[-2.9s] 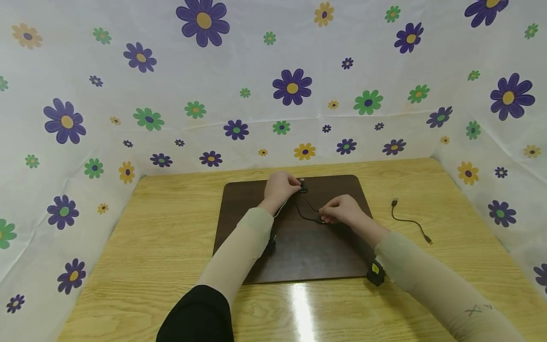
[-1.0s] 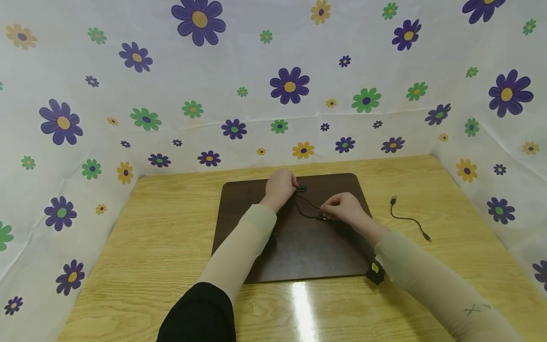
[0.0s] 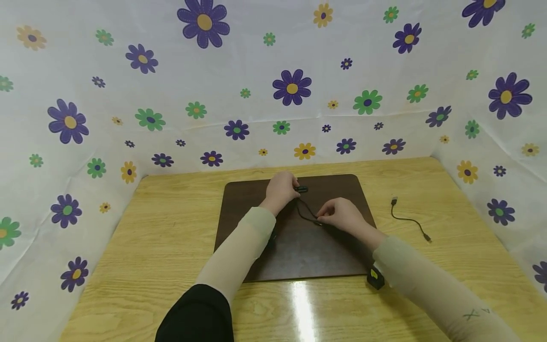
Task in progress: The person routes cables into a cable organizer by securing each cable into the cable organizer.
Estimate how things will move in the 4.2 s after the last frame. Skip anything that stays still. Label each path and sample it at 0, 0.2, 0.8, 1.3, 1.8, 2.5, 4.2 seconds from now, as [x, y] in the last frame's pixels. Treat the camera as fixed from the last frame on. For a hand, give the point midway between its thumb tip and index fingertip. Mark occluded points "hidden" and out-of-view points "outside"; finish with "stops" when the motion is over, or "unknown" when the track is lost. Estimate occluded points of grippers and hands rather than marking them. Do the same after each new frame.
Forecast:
black USB cable: [306, 204] [305, 205] [307, 210] [309, 216] [309, 211] stops
left hand: [290, 190] [289, 190] [291, 191] [300, 195] [312, 199] [331, 207] [357, 218]
right hand: [307, 215] [307, 214] [316, 215] [325, 212] [333, 211] [347, 214] [388, 218]

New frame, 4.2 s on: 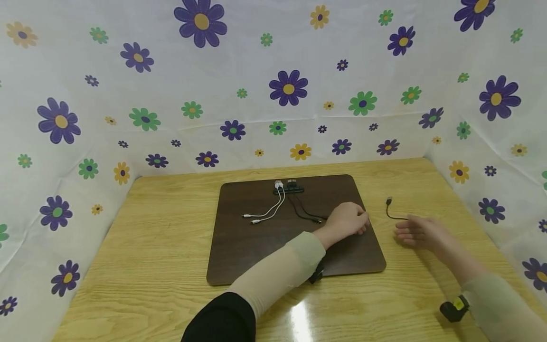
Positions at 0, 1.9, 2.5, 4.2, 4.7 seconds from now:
left hand: [353, 218] [370, 216] [373, 211] stops
right hand: [383, 217] [404, 221] [400, 225] [398, 219] [395, 221]

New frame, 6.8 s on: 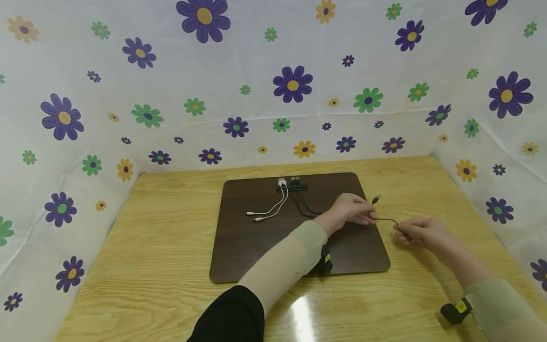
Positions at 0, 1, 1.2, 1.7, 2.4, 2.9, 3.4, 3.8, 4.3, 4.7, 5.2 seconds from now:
black USB cable: [382, 219] [374, 218] [371, 216] [365, 215] [354, 212] [345, 208] [339, 202] [331, 199] [324, 196] [319, 196] [316, 196]
left hand: [360, 206] [350, 204] [347, 203] [341, 203] [329, 199] [321, 195] [316, 189] [309, 188] [302, 184] [299, 184] [296, 185]
right hand: [378, 224] [373, 226] [370, 225] [364, 223] [352, 219] [343, 217] [337, 213] [331, 209] [324, 205] [321, 205] [319, 204]

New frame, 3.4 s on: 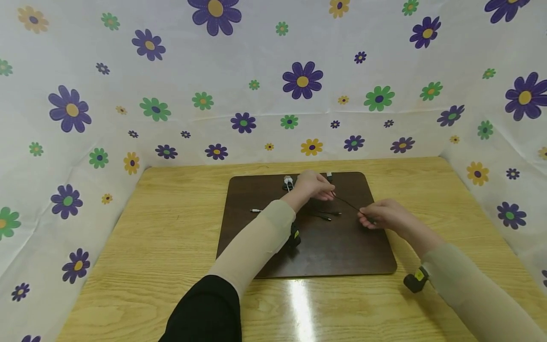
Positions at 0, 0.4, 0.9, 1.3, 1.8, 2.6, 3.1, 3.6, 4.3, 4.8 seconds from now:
black USB cable: [345, 201] [337, 198] [330, 194] [326, 195] [322, 194] stops
left hand: [322, 188] [315, 186] [308, 183] [305, 182] [301, 184] stops
right hand: [344, 212] [337, 209] [330, 204] [327, 204] stops

